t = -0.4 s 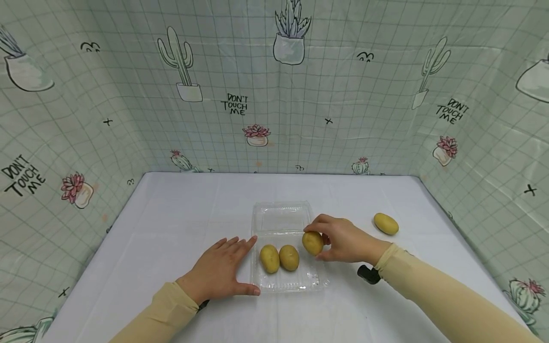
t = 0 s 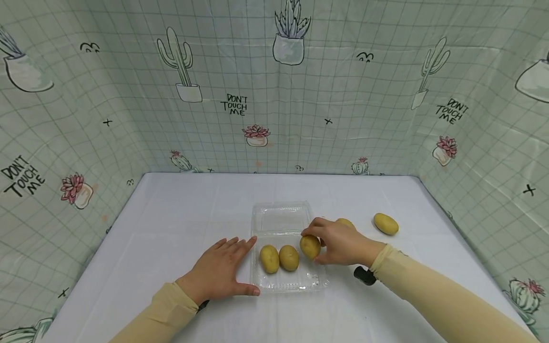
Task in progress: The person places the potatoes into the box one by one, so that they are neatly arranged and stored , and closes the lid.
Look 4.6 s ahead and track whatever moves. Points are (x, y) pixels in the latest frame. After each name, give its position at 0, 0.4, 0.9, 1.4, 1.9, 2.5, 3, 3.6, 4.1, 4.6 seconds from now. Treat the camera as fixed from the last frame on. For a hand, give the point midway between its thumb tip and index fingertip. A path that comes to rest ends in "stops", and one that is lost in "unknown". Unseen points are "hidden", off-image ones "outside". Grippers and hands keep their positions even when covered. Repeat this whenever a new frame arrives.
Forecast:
right hand: (310, 247) (310, 250) (308, 254) (307, 255) (307, 256) (308, 250) (324, 232) (345, 226) stops

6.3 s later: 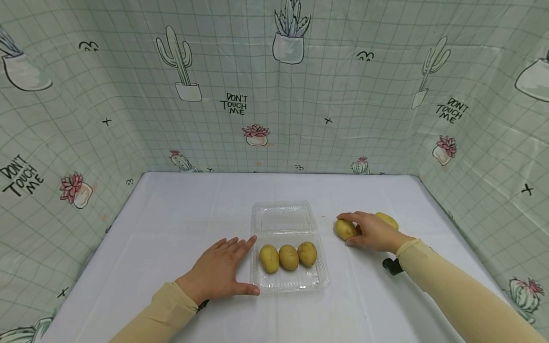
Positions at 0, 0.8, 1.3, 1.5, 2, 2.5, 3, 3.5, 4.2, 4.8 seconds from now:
yellow potato: (346, 229) (348, 227) (347, 228) (347, 228) (344, 226) (338, 226) (329, 230) (321, 235) (309, 245) (299, 259)
right hand: (344, 230) (345, 229) (345, 228) (344, 228) (341, 227) (336, 227) (328, 231) (319, 235) (307, 245) (298, 259)

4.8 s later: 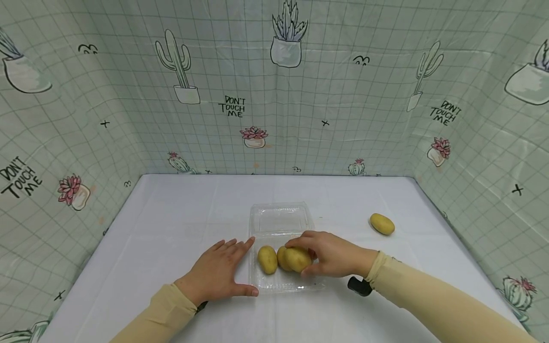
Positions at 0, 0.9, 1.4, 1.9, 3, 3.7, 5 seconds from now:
yellow potato: (298, 259) (290, 268) (288, 269) (287, 273) (281, 276) stops
right hand: (296, 259) (287, 270) (286, 270) (285, 273) (284, 271) (285, 271) (369, 221)

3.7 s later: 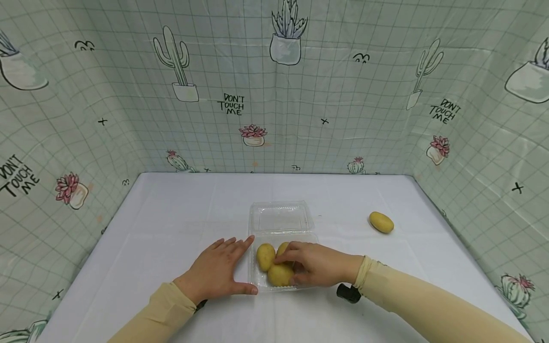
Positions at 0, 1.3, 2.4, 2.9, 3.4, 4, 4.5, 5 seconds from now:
oblong yellow potato: (382, 222) (382, 222) (382, 222) (381, 222) (381, 222) (381, 222) (374, 222) (361, 222)
right hand: (285, 270) (368, 220) (382, 219) (379, 219) (376, 220) (375, 222) (370, 220) (356, 221)

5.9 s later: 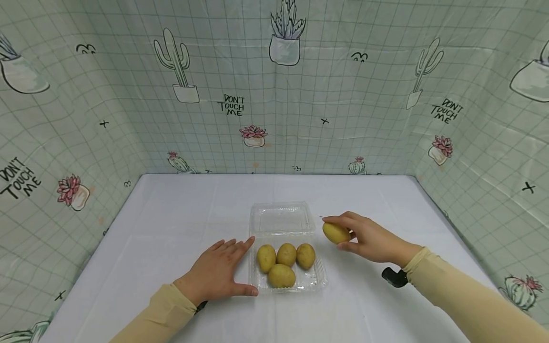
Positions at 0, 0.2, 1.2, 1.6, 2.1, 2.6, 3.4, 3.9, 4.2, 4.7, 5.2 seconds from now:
oblong yellow potato: (336, 232) (332, 236) (319, 247) (315, 249) (313, 254) (309, 260) (307, 267) (307, 269) (306, 271) (305, 276) (305, 276)
right hand: (333, 233) (328, 237) (315, 248) (313, 250) (310, 254) (307, 259) (309, 265) stops

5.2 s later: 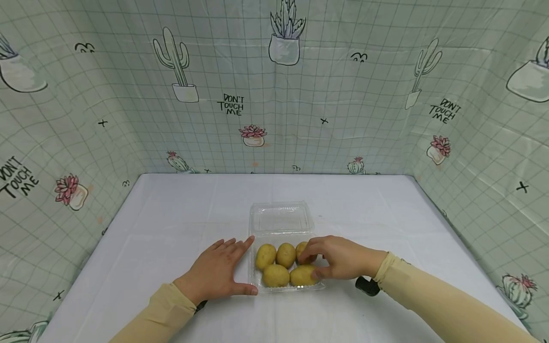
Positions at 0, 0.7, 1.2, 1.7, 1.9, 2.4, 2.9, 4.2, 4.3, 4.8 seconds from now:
clear plastic box's hinged lid: (280, 217) (280, 217) (280, 217) (280, 217) (281, 215) (281, 207) (282, 207) (285, 219) (286, 221) (288, 229)
right hand: (308, 268) (313, 246) (315, 231) (313, 227) (313, 226) (315, 220) (319, 218) (324, 213) (324, 213) (324, 222)

